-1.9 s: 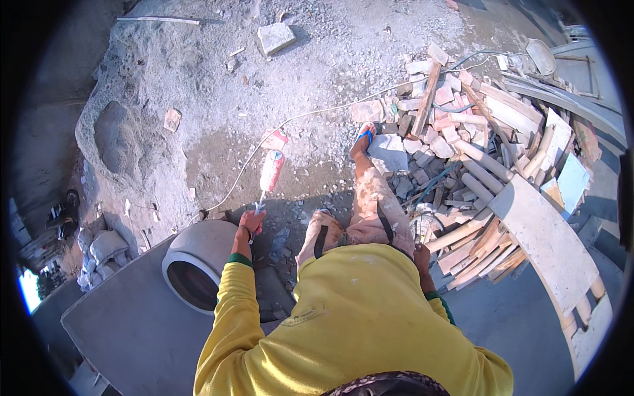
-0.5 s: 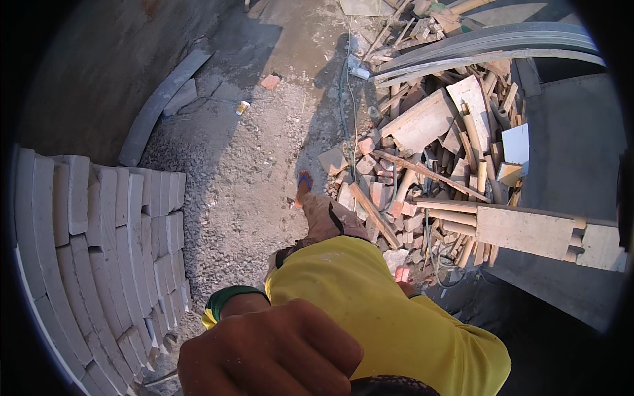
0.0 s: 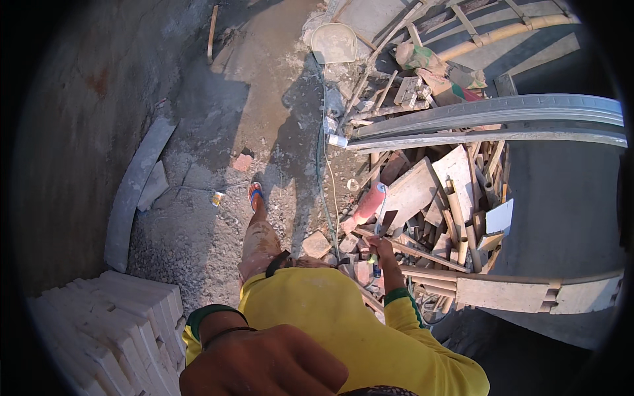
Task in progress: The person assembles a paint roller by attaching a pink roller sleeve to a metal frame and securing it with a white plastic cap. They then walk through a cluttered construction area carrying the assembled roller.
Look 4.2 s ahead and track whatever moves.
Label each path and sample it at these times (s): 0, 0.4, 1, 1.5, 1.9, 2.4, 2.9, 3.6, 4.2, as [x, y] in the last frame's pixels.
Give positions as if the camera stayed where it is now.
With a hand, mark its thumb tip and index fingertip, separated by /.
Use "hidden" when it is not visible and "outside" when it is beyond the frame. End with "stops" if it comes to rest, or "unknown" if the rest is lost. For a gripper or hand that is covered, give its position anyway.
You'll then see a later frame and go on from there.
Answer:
pink paint roller: [369, 206] [353, 160] [341, 60] outside outside outside outside outside outside
putty knife with pale green handle: [374, 253] [366, 151] [352, 62] outside hidden hidden hidden outside outside
right hand: [368, 240]/[367, 238] [349, 182]/[351, 184] [345, 68]/[346, 70] outside outside outside outside outside outside

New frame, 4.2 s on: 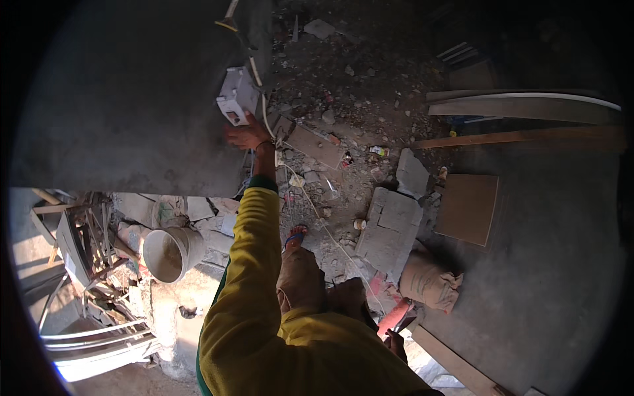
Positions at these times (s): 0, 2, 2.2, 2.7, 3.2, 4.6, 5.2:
pink paint roller: [394, 317] [392, 280] [385, 285] [397, 291] [394, 291] outside [270, 375]
putty knife with pale green handle: [404, 325] [403, 303] [402, 306] [414, 310] [411, 310] outside hidden
left hand: [248, 113]/[226, 128] [237, 111]/[226, 122] [232, 108]/[222, 120] [235, 108]/[225, 118] [234, 108]/[223, 118] [403, 320]/[401, 317] [437, 332]/[435, 328]
right hand: [388, 330]/[385, 333] [387, 311]/[382, 312] [387, 314]/[383, 316] [393, 317]/[390, 319] [393, 316]/[388, 318] [328, 389]/[324, 388] [274, 367]/[271, 365]

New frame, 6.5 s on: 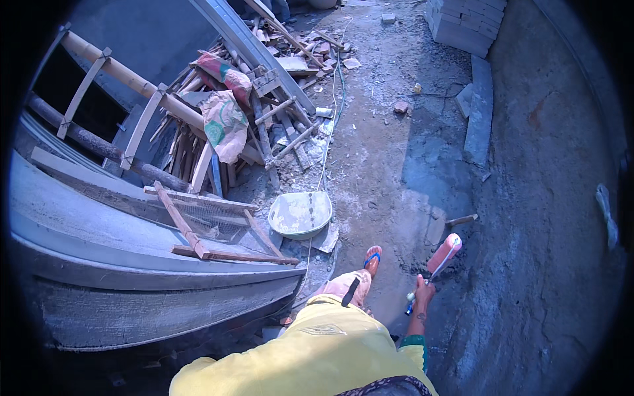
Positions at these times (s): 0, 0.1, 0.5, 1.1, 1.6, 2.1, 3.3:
pink paint roller: [444, 255] [446, 225] [440, 129] [364, 51] [335, 26] [332, 13] outside
putty knife with pale green handle: [415, 289] [432, 258] [440, 155] [378, 71] [345, 34] [318, 31] [298, 23]
left hand: [239, 315]/[239, 317] [284, 312]/[283, 316] [356, 168]/[356, 170] [378, 68]/[375, 71] [349, 35]/[346, 38] [320, 31]/[321, 33] [301, 21]/[301, 23]
right hand: [423, 277]/[422, 284] [424, 252]/[425, 259] [427, 166]/[433, 173] [375, 74]/[379, 76] [347, 39]/[351, 41] [344, 21]/[346, 19] outside

